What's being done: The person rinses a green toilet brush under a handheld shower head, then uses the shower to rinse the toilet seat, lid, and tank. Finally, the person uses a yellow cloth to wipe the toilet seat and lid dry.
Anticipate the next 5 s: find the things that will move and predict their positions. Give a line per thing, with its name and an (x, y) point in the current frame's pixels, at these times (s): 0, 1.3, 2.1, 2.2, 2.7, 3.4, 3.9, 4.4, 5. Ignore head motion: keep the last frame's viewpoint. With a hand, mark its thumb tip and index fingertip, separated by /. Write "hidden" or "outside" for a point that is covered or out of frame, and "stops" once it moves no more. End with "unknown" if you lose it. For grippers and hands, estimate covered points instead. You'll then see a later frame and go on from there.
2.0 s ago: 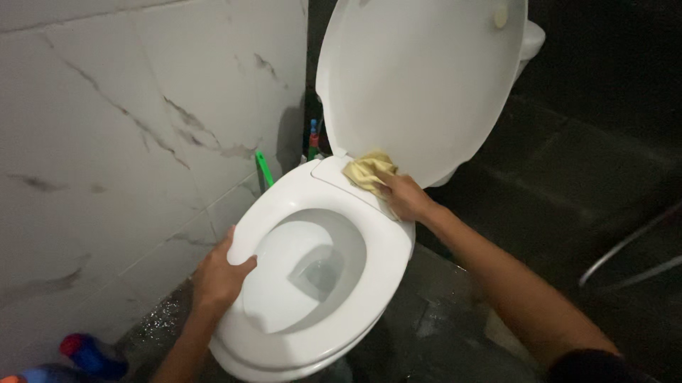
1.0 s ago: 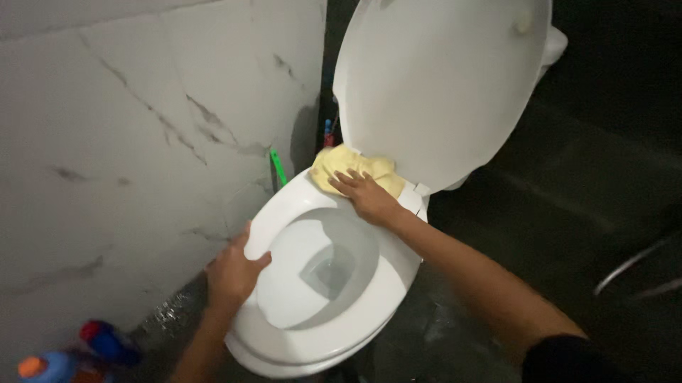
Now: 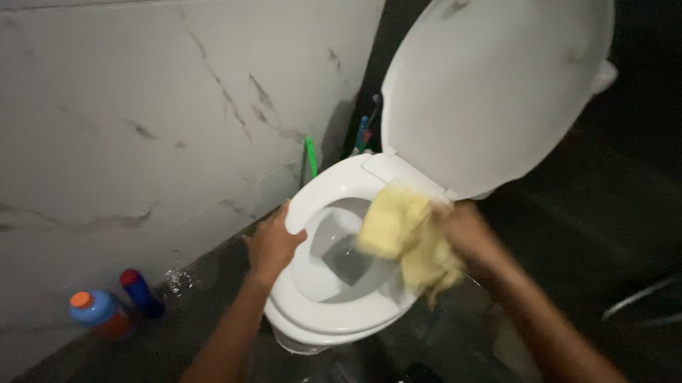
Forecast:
yellow cloth: (410, 238) (280, 267) (340, 352) (360, 358) (287, 307) (378, 343) (421, 230) (462, 237) (454, 249)
left hand: (306, 235)/(286, 200) (240, 196)/(245, 195) (314, 241)/(289, 211) (313, 240)/(289, 212) (297, 240)/(285, 221) (302, 263)/(279, 223) (290, 265)/(273, 224) (278, 259)/(269, 223) (278, 262)/(267, 225)
right hand: (432, 227)/(424, 233) (279, 307)/(263, 287) outside/(347, 382) (394, 369)/(364, 357) (275, 353)/(273, 306) (396, 373)/(374, 348) (427, 257)/(427, 239) (455, 256)/(456, 235) (462, 245)/(457, 241)

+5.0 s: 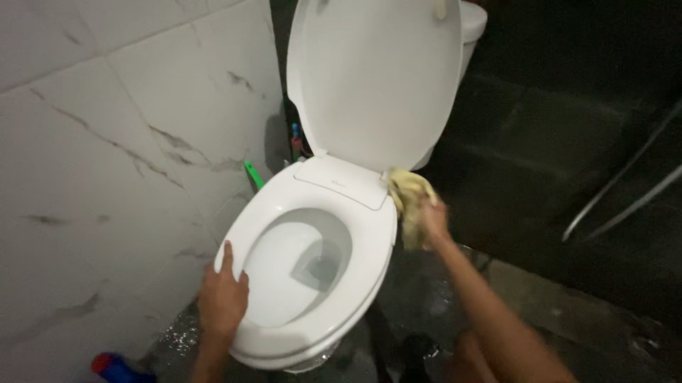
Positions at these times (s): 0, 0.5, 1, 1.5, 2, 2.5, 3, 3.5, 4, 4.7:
yellow cloth: (412, 204) (385, 267) (403, 151) (328, 158) (225, 257) (226, 271) (269, 206) (390, 226) (402, 224) (360, 190)
left hand: (246, 275)/(224, 245) (248, 273)/(228, 241) (254, 271)/(225, 243) (256, 260)/(224, 248) (273, 262)/(258, 250) (324, 300)/(315, 305) (318, 308)/(310, 313) (312, 306)/(305, 314) (312, 281)/(308, 276) (331, 161)/(354, 161)
right hand: (417, 198)/(414, 196) (374, 299)/(385, 263) (399, 171)/(404, 154) (296, 171)/(296, 158) (235, 287)/(221, 287) (245, 303)/(222, 308) (285, 218)/(271, 208) (404, 235)/(395, 232) (429, 224)/(412, 223) (345, 166)/(341, 163)

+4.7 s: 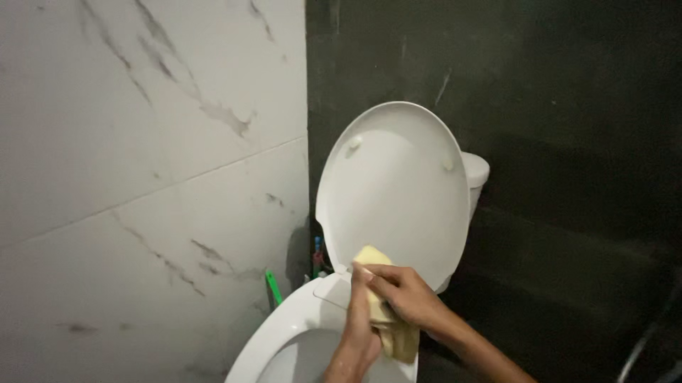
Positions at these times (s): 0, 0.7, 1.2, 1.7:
yellow cloth: (384, 298) (395, 141) (400, 138) (423, 145)
left hand: (357, 269)/(375, 268) (415, 115)/(385, 107) (413, 112)/(392, 100) (447, 157)/(437, 124)
right hand: (373, 276)/(366, 272) (445, 123)/(436, 111) (454, 125)/(443, 114) (453, 127)/(440, 119)

